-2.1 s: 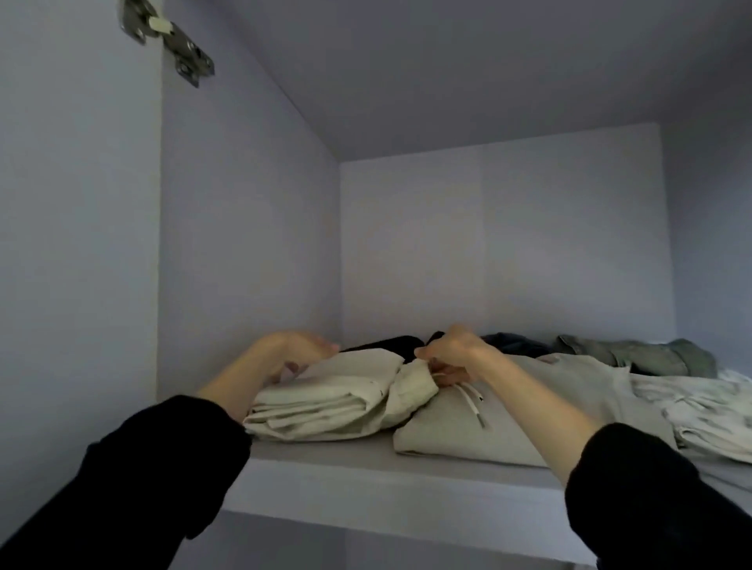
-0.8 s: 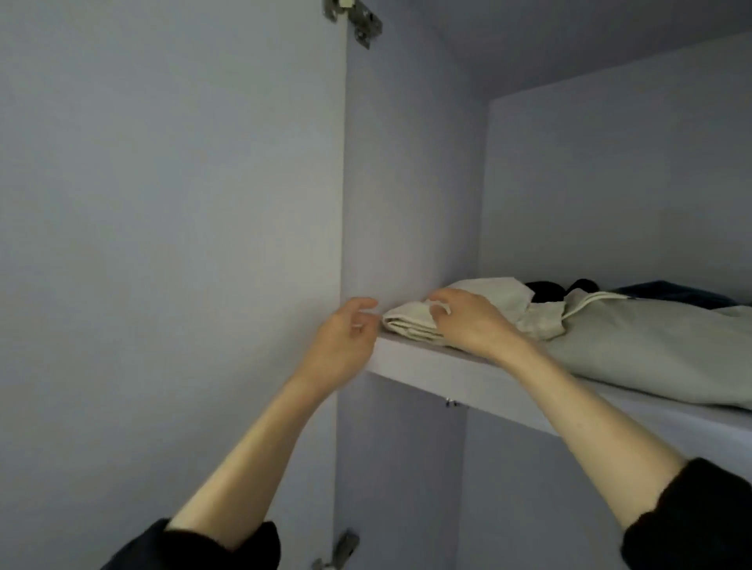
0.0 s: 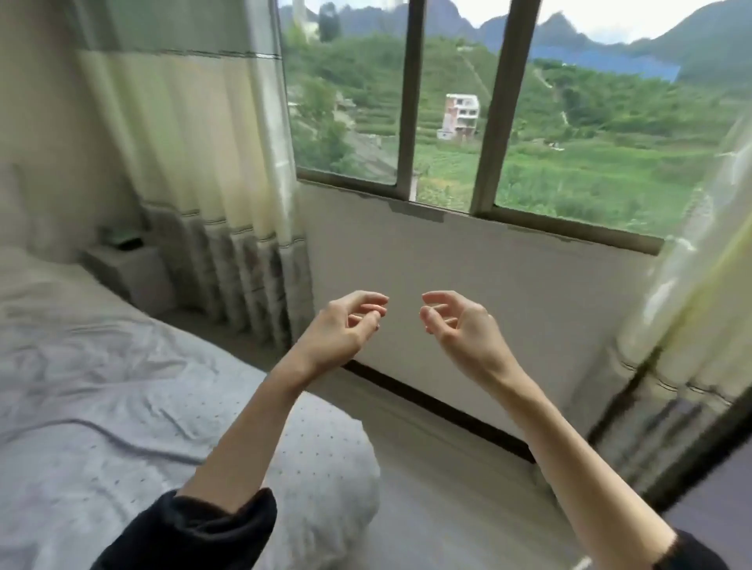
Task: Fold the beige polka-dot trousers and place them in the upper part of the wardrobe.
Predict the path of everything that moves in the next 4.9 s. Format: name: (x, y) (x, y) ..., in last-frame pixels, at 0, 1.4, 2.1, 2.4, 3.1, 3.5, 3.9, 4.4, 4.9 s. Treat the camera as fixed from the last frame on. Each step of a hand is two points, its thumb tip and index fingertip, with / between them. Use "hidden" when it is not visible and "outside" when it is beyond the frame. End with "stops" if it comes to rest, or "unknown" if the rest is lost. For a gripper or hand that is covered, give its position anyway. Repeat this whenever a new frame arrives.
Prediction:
left hand: (378, 314)/(391, 302) outside outside outside outside outside outside outside outside
right hand: (421, 307)/(416, 297) outside outside outside outside outside outside outside outside

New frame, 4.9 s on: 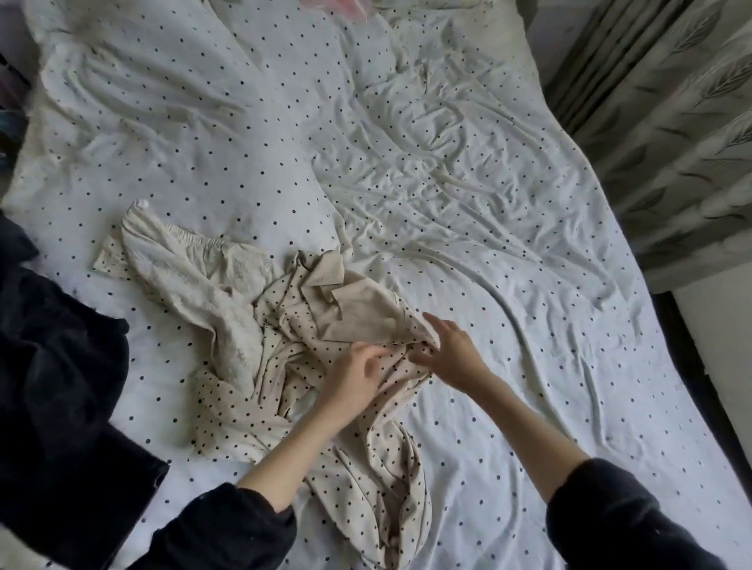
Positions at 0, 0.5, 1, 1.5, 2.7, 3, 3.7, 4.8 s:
beige polka-dot trousers: (335, 394) (345, 373) (399, 404) (540, 433) (602, 408) (573, 395) (534, 391) (581, 453)
left hand: (378, 358)/(389, 347) (409, 428)/(383, 373) (458, 464)/(463, 449) (653, 535)/(644, 529) (640, 267)/(623, 269) (604, 284)/(595, 284) (508, 469)/(515, 448) (442, 569)/(449, 532)
right hand: (407, 352)/(423, 309) (477, 334)/(470, 342) (576, 417)/(575, 427) (729, 459)/(724, 462) (705, 388)/(702, 389) (682, 379)/(670, 375) (609, 459)/(618, 425) (614, 518)/(613, 531)

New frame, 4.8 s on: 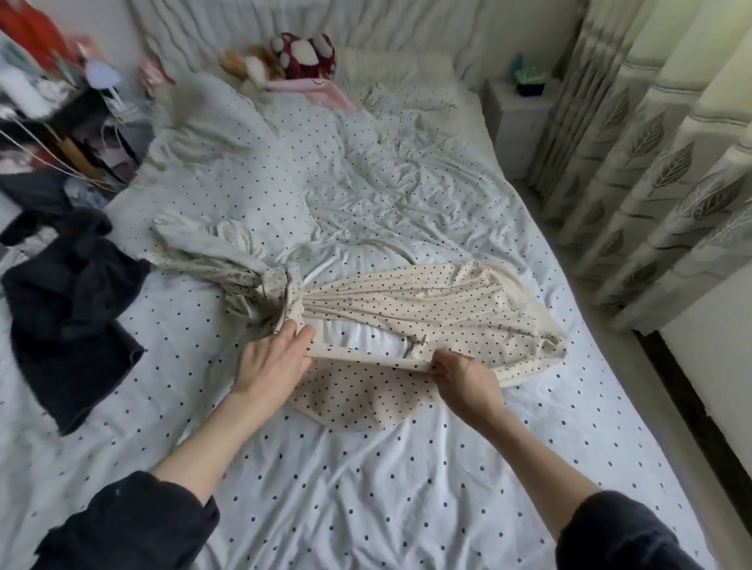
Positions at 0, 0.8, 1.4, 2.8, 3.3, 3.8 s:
beige polka-dot trousers: (423, 323) (356, 333) (315, 346) (340, 425) (331, 409) (366, 309)
left hand: (294, 374)/(301, 345) (175, 420)/(205, 406) (57, 426)/(73, 404) (157, 452)/(169, 434) (117, 460)/(139, 430) (227, 327)/(244, 309)
right hand: (437, 361)/(436, 372) (245, 427)/(258, 428) (242, 393)/(252, 391) (211, 443)/(227, 429) (207, 413)/(213, 402) (306, 312)/(309, 297)

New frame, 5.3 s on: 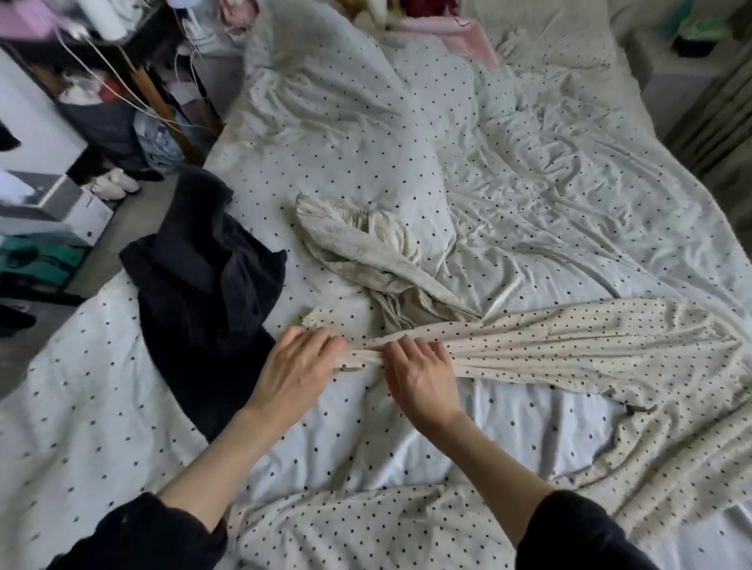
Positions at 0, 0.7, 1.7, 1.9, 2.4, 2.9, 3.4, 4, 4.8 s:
beige polka-dot trousers: (576, 358) (509, 349) (453, 365) (462, 368) (471, 362) (494, 348) (517, 372) (525, 360) (525, 360)
left hand: (317, 352)/(337, 346) (207, 322)/(228, 307) (206, 434)/(228, 427) (244, 360)/(269, 345) (318, 307)/(316, 302) (290, 295)/(290, 283) (460, 302)/(466, 299) (484, 333)/(482, 318) (676, 513)/(692, 510)
right hand: (390, 358)/(389, 356) (358, 326)/(361, 317) (317, 420)/(322, 419) (345, 351)/(346, 351) (372, 320)/(377, 310) (391, 307)/(406, 308) (515, 309)/(501, 295) (567, 348)/(556, 313) outside

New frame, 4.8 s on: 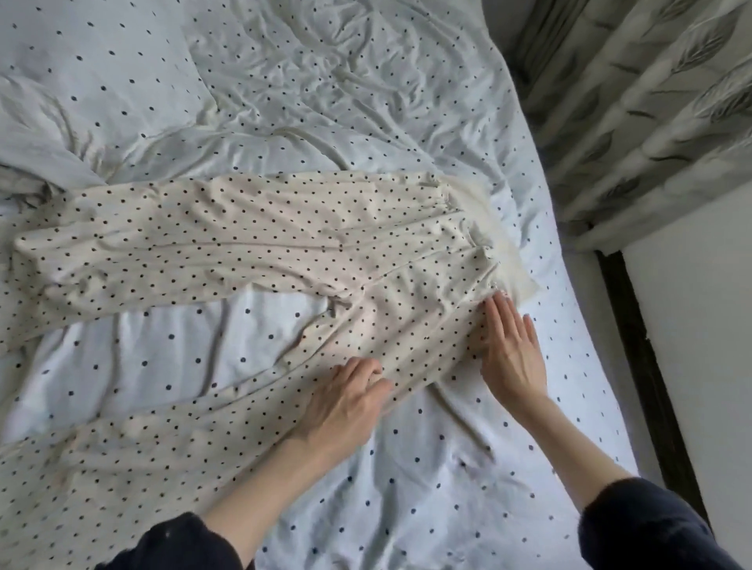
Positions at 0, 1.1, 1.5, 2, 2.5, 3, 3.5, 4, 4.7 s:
beige polka-dot trousers: (305, 259) (278, 298) (310, 309) (308, 321) (256, 314) (268, 292) (240, 275) (254, 300) (191, 311)
left hand: (367, 402)/(381, 396) (393, 381)/(378, 393) (365, 220)/(357, 229) (312, 260)/(312, 241) (228, 341)/(216, 327) (110, 440)/(99, 423) (16, 412)/(26, 398) outside outside
right hand: (500, 353)/(493, 299) (584, 354)/(558, 353) (529, 258)/(531, 273) (420, 275)/(424, 255) (338, 310)/(337, 284) (163, 383)/(149, 368) (113, 336)/(115, 334) (82, 280)/(88, 280) (17, 193)/(33, 193)

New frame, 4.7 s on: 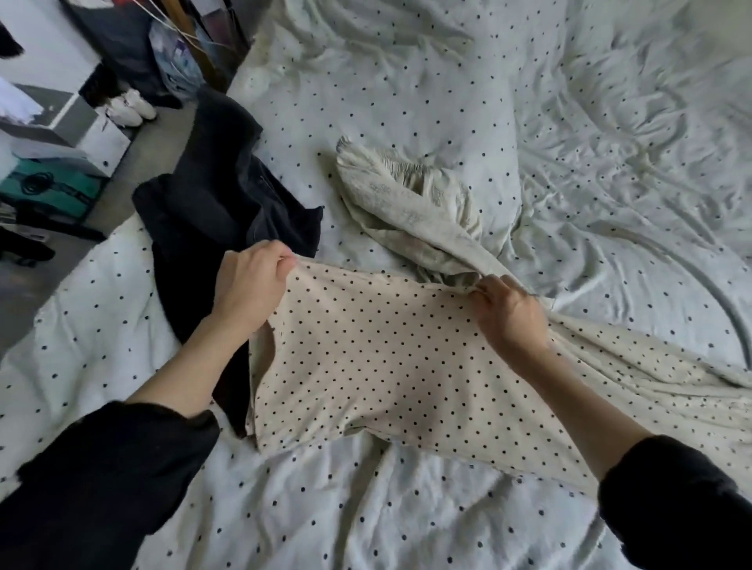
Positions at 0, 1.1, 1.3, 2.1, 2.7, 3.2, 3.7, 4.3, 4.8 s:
beige polka-dot trousers: (493, 382) (466, 364) (461, 365) (593, 397) (561, 389) (593, 398) (574, 391) (561, 399) (617, 409)
left hand: (290, 253)/(288, 255) (311, 273)/(281, 255) (307, 264)/(291, 268) (455, 290)/(456, 284) (386, 384)/(394, 362) (478, 467)/(480, 451) (403, 394)/(399, 385) (404, 383)/(400, 382) (448, 368)/(445, 334)
right hand: (480, 288)/(477, 285) (348, 324)/(356, 299) (337, 328)/(351, 296) (482, 354)/(463, 358) (451, 349)/(432, 302) (539, 362)/(516, 358) (544, 280)/(540, 284) (472, 403)/(471, 373) (498, 395)/(486, 370)

